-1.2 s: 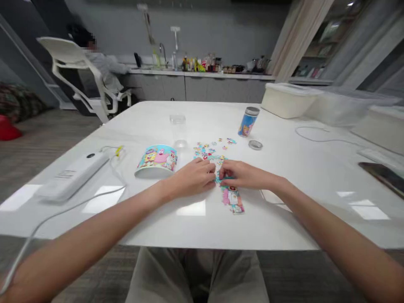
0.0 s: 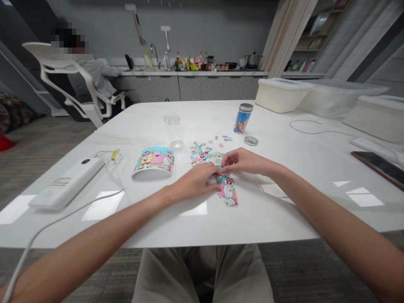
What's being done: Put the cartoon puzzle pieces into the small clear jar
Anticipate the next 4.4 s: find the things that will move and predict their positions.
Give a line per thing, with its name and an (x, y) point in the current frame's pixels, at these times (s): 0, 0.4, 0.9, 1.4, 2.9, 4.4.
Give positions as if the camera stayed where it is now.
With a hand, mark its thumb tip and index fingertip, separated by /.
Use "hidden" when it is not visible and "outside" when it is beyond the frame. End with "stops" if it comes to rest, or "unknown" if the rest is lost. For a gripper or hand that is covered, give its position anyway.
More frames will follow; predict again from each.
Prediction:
cartoon puzzle pieces: (219, 171) (218, 169) (216, 171) (217, 172) (215, 166) (213, 163)
left hand: (220, 187)/(222, 179) (217, 180)/(217, 172) (205, 170)/(210, 168) (220, 184)/(216, 184) (213, 178)/(215, 180) (210, 165)/(208, 167)
right hand: (222, 172)/(222, 169) (221, 172)/(216, 170) (221, 194)/(218, 187) (216, 177)/(218, 173) (220, 174)/(221, 175) (215, 180)/(217, 180)

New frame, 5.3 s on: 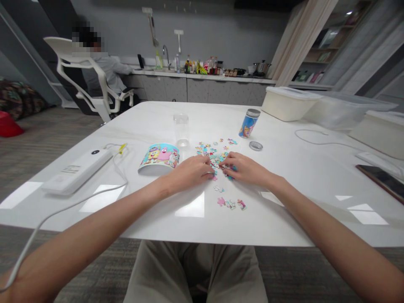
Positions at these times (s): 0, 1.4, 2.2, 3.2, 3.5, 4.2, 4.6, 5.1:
cartoon puzzle pieces: (217, 162) (215, 157) (216, 158) (219, 160) (220, 162) (225, 174) (217, 172) (221, 169)
cartoon picture sheet: (159, 157) (159, 157) (159, 157) (159, 157) (159, 157) (159, 157) (160, 155) (176, 168)
left hand: (211, 174)/(212, 177) (214, 197)/(218, 194) (218, 200)/(226, 194) (216, 172)/(209, 155) (219, 176)/(214, 155) (221, 171)/(222, 160) (178, 173)/(176, 153) (184, 179)/(183, 165)
right hand: (224, 170)/(219, 170) (226, 170)/(222, 174) (234, 193)/(226, 188) (218, 154)/(215, 151) (220, 150)/(213, 152) (218, 159)/(213, 154) (213, 150)/(209, 150) (207, 164)/(212, 154)

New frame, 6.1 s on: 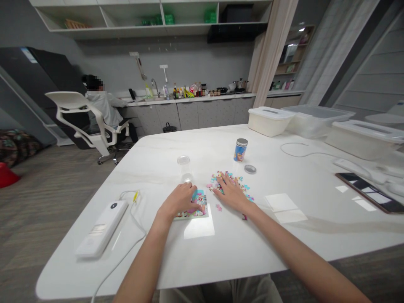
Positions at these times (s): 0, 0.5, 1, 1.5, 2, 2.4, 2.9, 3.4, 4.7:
cartoon picture sheet: (192, 205) (192, 204) (193, 204) (203, 192) (201, 173) (204, 197) (201, 199) stops
left hand: (203, 209)/(195, 196) (203, 209)/(195, 198) (203, 207)/(195, 196) (208, 185)/(200, 167) (202, 181)/(200, 172) (200, 206)/(202, 195) (202, 205)/(204, 200) (201, 205)/(203, 201) (198, 205)/(199, 200)
right hand: (214, 189)/(216, 177) (214, 195)/(209, 185) (219, 193)/(212, 184) (212, 191)/(209, 181) (220, 182)/(222, 168) (220, 203)/(203, 190) (210, 206)/(203, 199) (211, 202)/(207, 200) (210, 201)/(212, 201)

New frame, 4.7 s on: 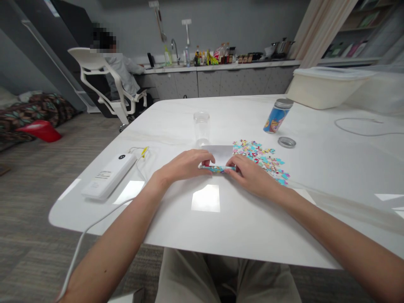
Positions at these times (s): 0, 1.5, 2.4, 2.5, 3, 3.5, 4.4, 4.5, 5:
cartoon picture sheet: (217, 165) (218, 166) (218, 166) (218, 166) (218, 164) (218, 148) (226, 157) stops
left hand: (211, 172)/(212, 167) (211, 171)/(211, 165) (211, 167)/(209, 166) (210, 171)/(209, 168) (209, 170)/(209, 165) (210, 156)/(209, 153) (217, 166)/(214, 167) (217, 167)/(213, 168) (220, 169)/(213, 169)
right hand: (226, 170)/(228, 171) (231, 169)/(229, 167) (231, 170)/(230, 167) (231, 169)/(229, 166) (231, 166)/(228, 165) (240, 147)/(238, 142) (230, 154)/(231, 145) (230, 154)/(232, 144) (230, 152)/(230, 139)

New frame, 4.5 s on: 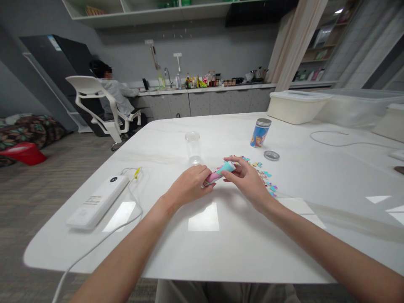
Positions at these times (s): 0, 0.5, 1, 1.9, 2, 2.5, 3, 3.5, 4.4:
cartoon picture sheet: (218, 173) (218, 172) (219, 174) (239, 151) (245, 146) (235, 154) (219, 166) stops
small clear jar: (194, 149) (194, 149) (194, 149) (207, 153) (208, 154) (216, 162) (220, 163) (223, 163) (222, 166)
left hand: (211, 183)/(207, 185) (214, 185)/(206, 186) (214, 185)/(208, 185) (212, 165)/(205, 155) (211, 167)/(207, 155) (216, 171)/(218, 157) (218, 174)/(220, 161) (222, 177)/(221, 159) (219, 180)/(222, 159)
right hand: (221, 171)/(223, 161) (221, 168)/(220, 156) (219, 172)/(220, 161) (247, 146)/(251, 139) (255, 141)/(260, 136) (238, 155)/(246, 141) (234, 160)/(228, 156) (233, 164)/(228, 168) (227, 172)/(224, 159)

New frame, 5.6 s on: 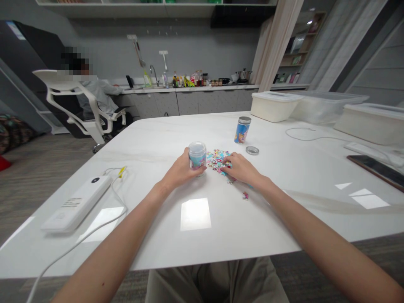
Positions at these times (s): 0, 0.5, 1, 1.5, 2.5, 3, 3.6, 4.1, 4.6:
cartoon picture sheet: (198, 159) (198, 160) (202, 164) (204, 164) (206, 164) stops
small clear jar: (198, 157) (198, 157) (203, 161) (205, 161) stops
left hand: (205, 168)/(196, 156) (205, 168)/(197, 154) (209, 173)/(202, 158) stops
right hand: (222, 167)/(222, 165) (225, 167)/(221, 166) (224, 144)/(219, 141) (223, 148)/(217, 143) (222, 147)/(213, 146) (218, 168)/(216, 162) (221, 170)/(215, 167) (220, 173)/(219, 172) (216, 170)/(210, 169)

